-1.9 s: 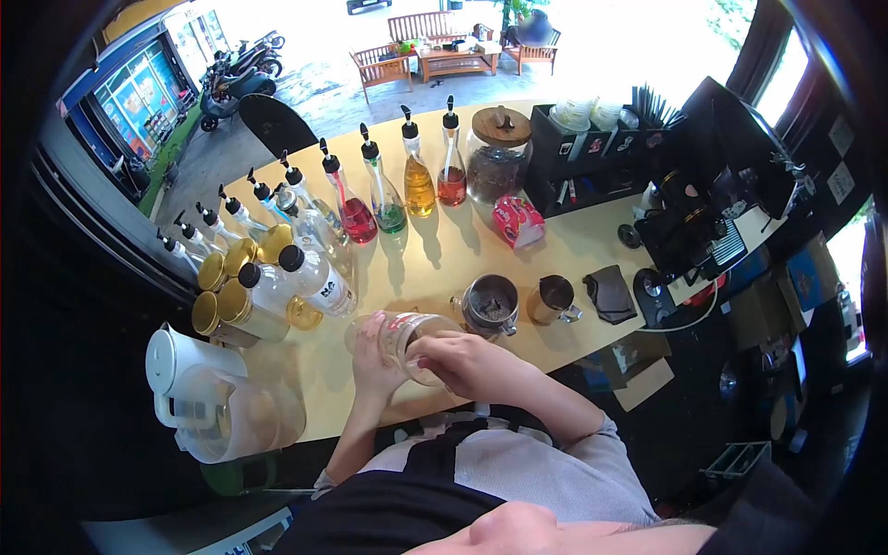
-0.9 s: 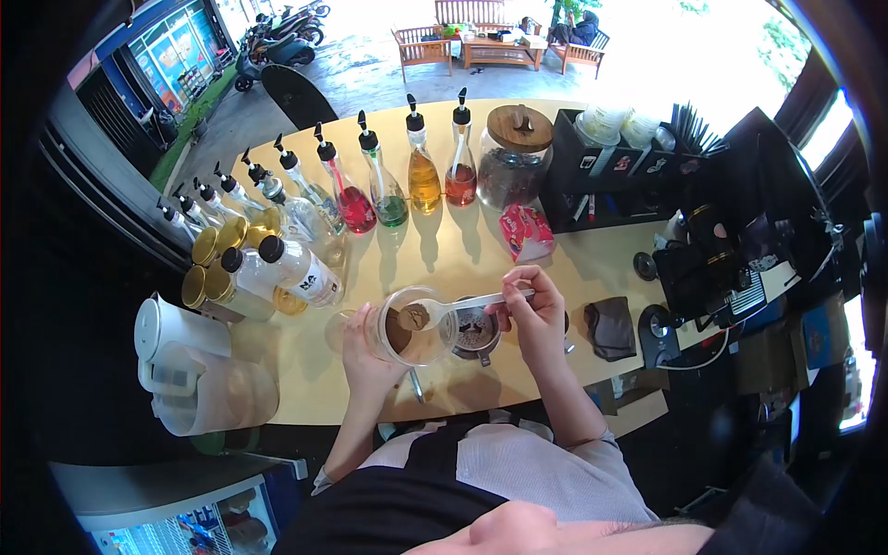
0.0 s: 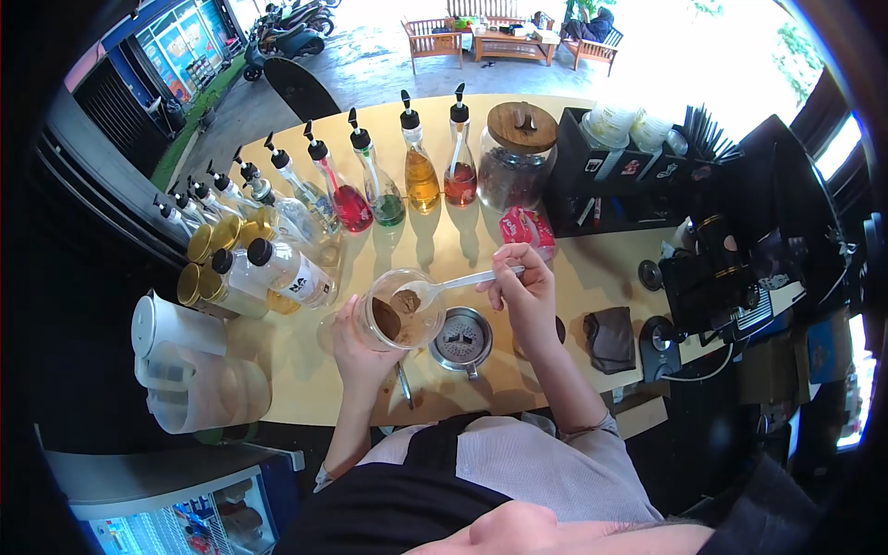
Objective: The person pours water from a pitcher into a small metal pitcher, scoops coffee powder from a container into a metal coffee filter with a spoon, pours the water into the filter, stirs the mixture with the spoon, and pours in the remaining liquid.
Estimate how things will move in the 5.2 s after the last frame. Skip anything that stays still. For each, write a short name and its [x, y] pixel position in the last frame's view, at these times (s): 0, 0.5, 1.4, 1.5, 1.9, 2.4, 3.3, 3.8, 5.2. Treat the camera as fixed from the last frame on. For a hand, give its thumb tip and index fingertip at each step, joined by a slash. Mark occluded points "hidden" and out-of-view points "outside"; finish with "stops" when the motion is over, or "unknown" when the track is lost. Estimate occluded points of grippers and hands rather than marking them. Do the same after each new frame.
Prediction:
clear plastic coffee powder container: [398, 312] [406, 300] [408, 290] [409, 288] [388, 290] [383, 292] [380, 290] [379, 287] [388, 380]
white plastic spoon: [452, 284] [460, 281] [468, 272] [468, 272] [498, 301] [508, 323] [498, 308] [499, 301] [381, 388]
left hand: [411, 339]/[356, 300] [415, 329]/[365, 290] [412, 324]/[368, 280] [412, 322]/[368, 280] [416, 325]/[373, 288] [418, 323]/[377, 289] [417, 322]/[376, 288] [417, 320]/[375, 284] [405, 379]/[356, 336]
right hand: [500, 261]/[497, 259] [508, 256]/[506, 256] [514, 252]/[514, 252] [515, 253]/[516, 252] [545, 273]/[550, 263] [549, 294]/[554, 282] [539, 282]/[546, 274] [541, 279]/[550, 271] [417, 414]/[400, 399]

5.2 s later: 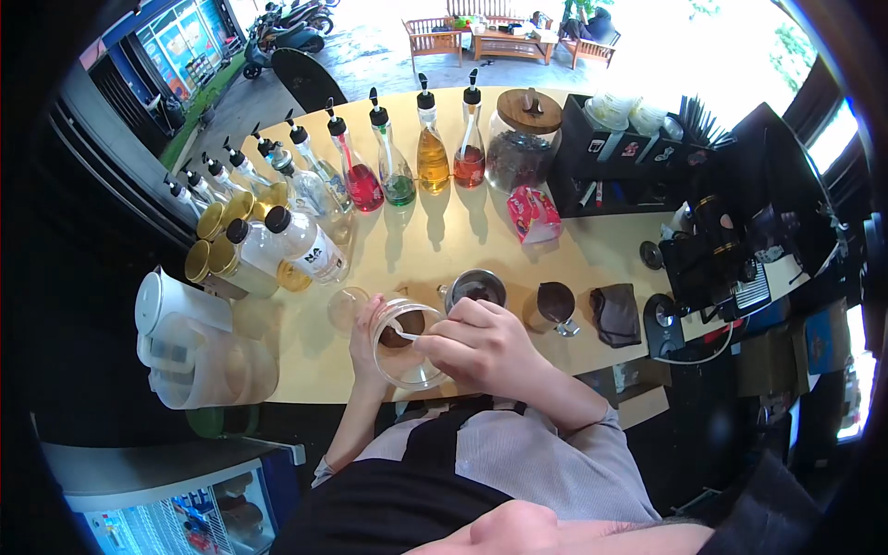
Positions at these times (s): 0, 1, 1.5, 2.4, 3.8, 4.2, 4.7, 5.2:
clear plastic coffee powder container: [407, 341] [294, 356] [308, 346] [303, 343] [317, 313] stops
round translucent plastic lid: [348, 308] [334, 309] [272, 340] [273, 341] [297, 304] stops
small metal pitcher: [552, 307] [552, 307] [552, 307] [552, 307] [552, 307] [550, 306] [548, 303] [542, 284]
left hand: [422, 344]/[373, 300] [323, 378]/[293, 340] [328, 378]/[307, 329] [324, 378]/[316, 333] [366, 354]/[402, 345] [407, 295]/[434, 297] [418, 277]/[443, 287] [426, 276]/[444, 297]
right hand: [443, 363]/[428, 344] [336, 333]/[335, 297] [272, 375]/[256, 335] [260, 367]/[258, 324] [567, 333]/[594, 322] [582, 318]/[576, 319] [579, 293]/[576, 309] [570, 255]/[570, 276]

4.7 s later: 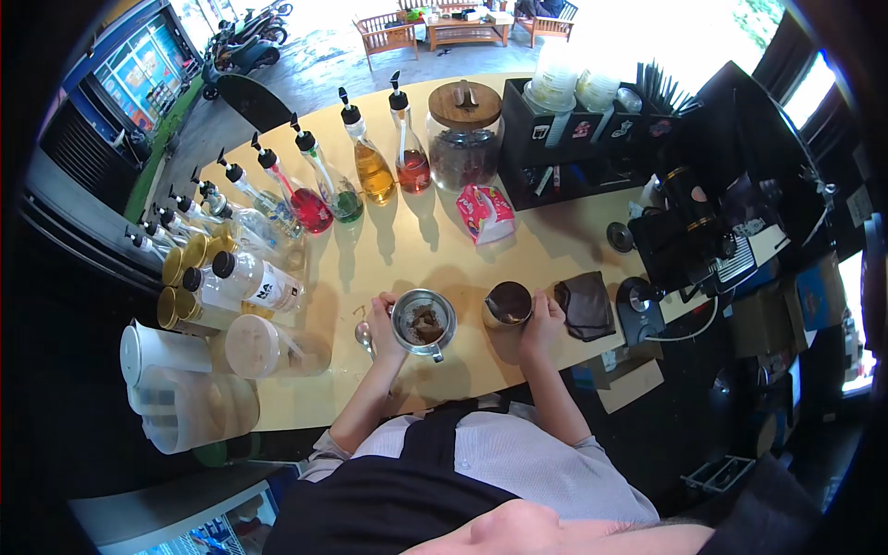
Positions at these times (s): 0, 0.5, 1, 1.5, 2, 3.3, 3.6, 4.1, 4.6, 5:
small metal pitcher: [508, 305] [492, 292] [483, 289] [477, 291] [475, 289] [472, 283] [473, 286] [471, 291] [462, 285] [463, 284]
right hand: [539, 292]/[537, 310] [518, 258]/[520, 281] [507, 248]/[507, 271] [500, 247]/[507, 275] [500, 245]/[506, 274] [494, 238]/[497, 261] [497, 242]/[499, 264] [495, 242]/[508, 272] [486, 237]/[488, 262] [487, 236]/[488, 258]

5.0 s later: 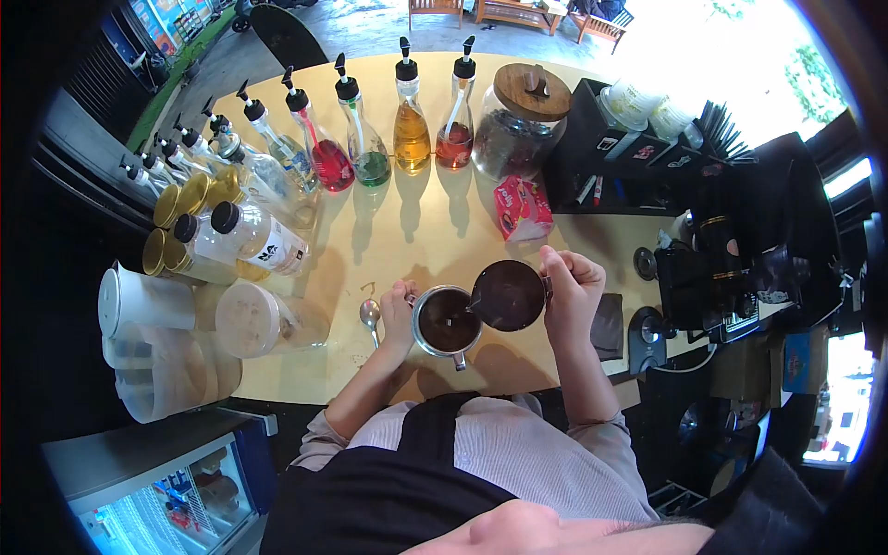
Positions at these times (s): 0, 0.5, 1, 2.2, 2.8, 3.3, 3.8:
long metal spoon: [375, 330] [375, 330] [375, 330] [374, 350] [375, 363] [466, 403] [478, 315]
left hand: [397, 280]/[415, 305] [396, 282]/[415, 304] [392, 287]/[410, 311] [330, 350]/[360, 357] [315, 355]/[350, 364] [361, 312]/[393, 320] [378, 306]/[401, 328]
right hand: [547, 250]/[543, 275] [549, 257]/[544, 283] [551, 266]/[551, 284] [384, 378]/[394, 369] [386, 383]/[391, 376] [493, 421]/[504, 411] [512, 327]/[513, 321]

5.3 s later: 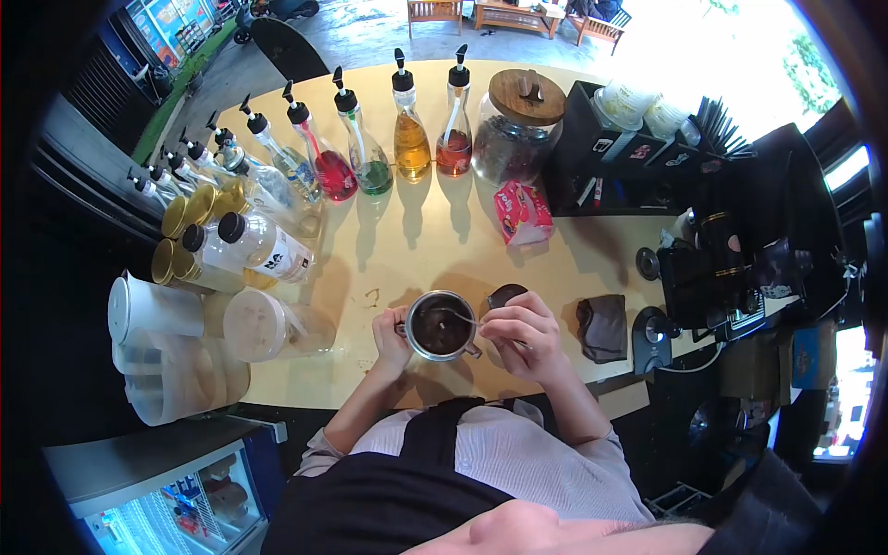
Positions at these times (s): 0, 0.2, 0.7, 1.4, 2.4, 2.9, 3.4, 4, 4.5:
long metal spoon: [468, 319] [463, 322] [462, 324] [470, 324] [467, 325] [471, 323] [461, 340] [466, 327] [469, 319]
left hand: [386, 305]/[398, 332] [389, 306]/[398, 332] [389, 306]/[402, 334] [388, 309]/[415, 322] [386, 308]/[417, 324] [389, 309]/[412, 328] [387, 308]/[402, 333] [388, 308]/[403, 332] [388, 309]/[413, 329]
right hand: [487, 336]/[484, 328] [486, 334]/[484, 328] [487, 331]/[485, 329] [491, 343]/[483, 333] [490, 345]/[481, 333] [490, 351]/[483, 338] [476, 365]/[467, 351] [484, 349]/[480, 337] [487, 339]/[481, 328]

